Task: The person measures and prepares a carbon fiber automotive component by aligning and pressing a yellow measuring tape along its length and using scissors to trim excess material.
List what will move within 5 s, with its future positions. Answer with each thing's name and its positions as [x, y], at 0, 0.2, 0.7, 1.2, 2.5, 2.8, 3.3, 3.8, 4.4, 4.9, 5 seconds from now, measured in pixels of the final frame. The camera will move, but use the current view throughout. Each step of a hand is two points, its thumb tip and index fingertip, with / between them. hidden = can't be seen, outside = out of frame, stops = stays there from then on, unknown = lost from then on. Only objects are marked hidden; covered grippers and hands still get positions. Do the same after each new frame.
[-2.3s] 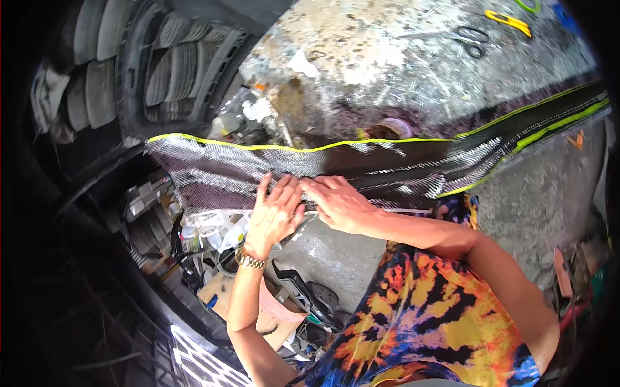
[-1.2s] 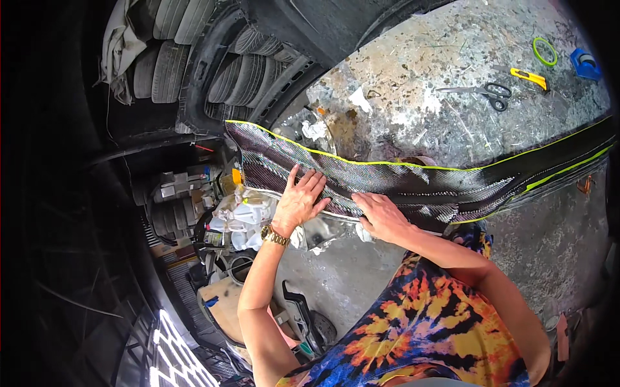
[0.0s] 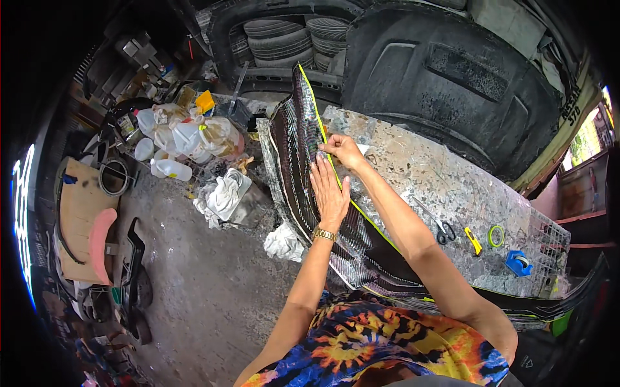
black-handled scissors: [436, 222] [436, 222] [436, 222] [435, 221] [441, 220] [393, 209] [388, 204] [389, 203] [421, 212] stops
carbon fiber sheet with yellow-taped edge: [339, 224] [343, 227] [344, 233] [345, 236] hidden [350, 230] hidden hidden [341, 226] stops
left hand: [345, 178]/[322, 159] [349, 179]/[327, 159] [375, 225]/[349, 204] [356, 204]/[330, 189] unknown
right hand: [318, 147]/[326, 151] [325, 143]/[329, 146] [427, 213]/[432, 206] [434, 233]/[441, 223] [435, 229]/[441, 223] [400, 221]/[408, 218] [396, 216]/[408, 212] [399, 215]/[409, 212] [430, 225]/[429, 212] [361, 222]/[358, 209] [354, 227]/[351, 213]

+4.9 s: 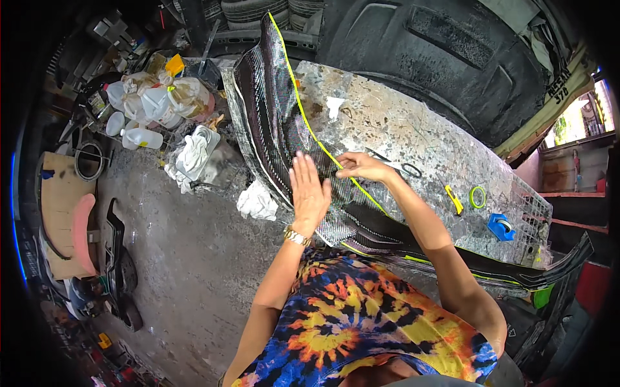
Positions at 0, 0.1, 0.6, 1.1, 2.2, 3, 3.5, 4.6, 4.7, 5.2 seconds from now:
carbon fiber sheet with yellow-taped edge: [312, 179] [315, 179] [311, 177] [309, 169] [307, 159] [305, 158] [305, 157] [293, 146] stops
left hand: [329, 182]/[307, 158] [325, 187]/[304, 162] [338, 192]/[313, 166] [337, 169]/[307, 146] [329, 142]/[301, 118] [328, 142]/[304, 121] [328, 147]/[305, 122] [327, 148]/[301, 121] [329, 148]/[302, 121] [327, 149]/[295, 120]
right hand: [337, 176]/[334, 163] [330, 180]/[327, 167] [309, 157]/[311, 142] [297, 130]/[307, 112] [296, 94]/[304, 98] [295, 115]/[295, 106] [285, 107]/[304, 87] [278, 79]/[285, 78] [280, 79]/[289, 81] [284, 107]/[296, 86]

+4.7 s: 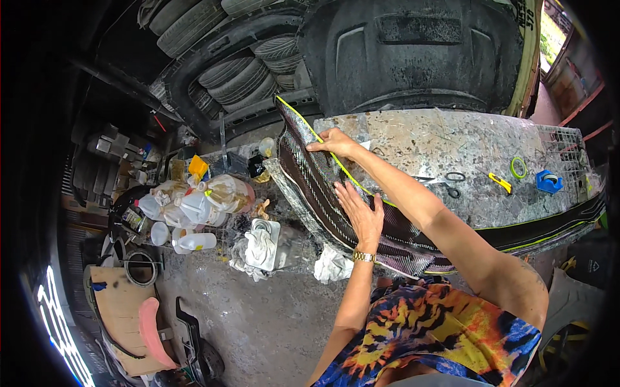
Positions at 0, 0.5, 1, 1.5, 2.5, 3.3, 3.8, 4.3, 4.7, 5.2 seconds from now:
right hand: [307, 151]/[314, 147] [322, 175]/[322, 149] [303, 149]/[304, 144] [301, 146]/[305, 147] [327, 193]/[314, 173] [333, 199]/[322, 177] [341, 212]/[329, 186] [341, 210]/[331, 181] [338, 216]/[325, 196] [336, 220]/[323, 198]

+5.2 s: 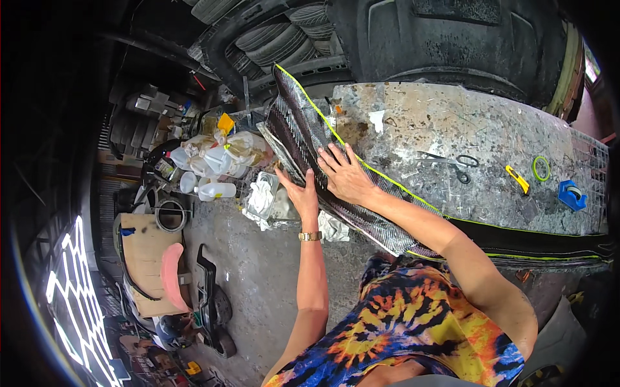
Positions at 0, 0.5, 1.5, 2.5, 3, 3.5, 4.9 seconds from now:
carbon fiber sheet with yellow-taped edge: [336, 176] [343, 175] [341, 170] [328, 163] stops
left hand: [311, 169]/[276, 167] [311, 190]/[285, 182] [302, 171]/[285, 158] [285, 153]/[280, 141] [282, 155]/[277, 140] [274, 152]/[274, 136] [282, 120]/[254, 111]
right hand: [331, 181]/[321, 159] [334, 181]/[329, 154] [323, 181]/[328, 149] [302, 161]/[310, 131] [300, 160]/[306, 131] [293, 152]/[299, 122] [290, 145]/[291, 116]

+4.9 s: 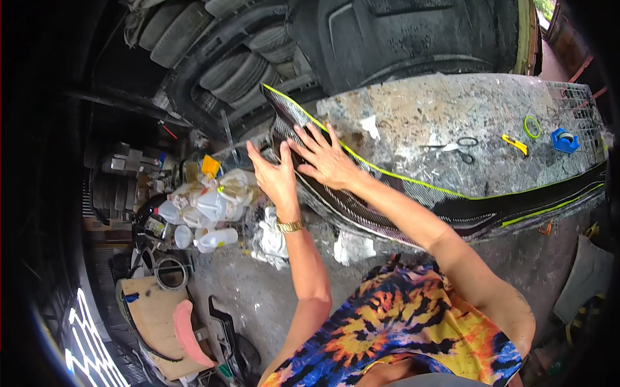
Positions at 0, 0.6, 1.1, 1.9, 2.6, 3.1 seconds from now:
carbon fiber sheet with yellow-taped edge: [341, 182] [343, 182] [352, 190] [368, 200] [368, 199] [374, 203]
left hand: [284, 145]/[249, 142] [286, 148]/[240, 145] [299, 160]/[248, 153] [322, 184]/[273, 176] [345, 206]/[297, 205] [344, 204]/[300, 202]
right hand: [297, 171]/[291, 140] [320, 202]/[315, 173] [331, 216]/[323, 184] unknown

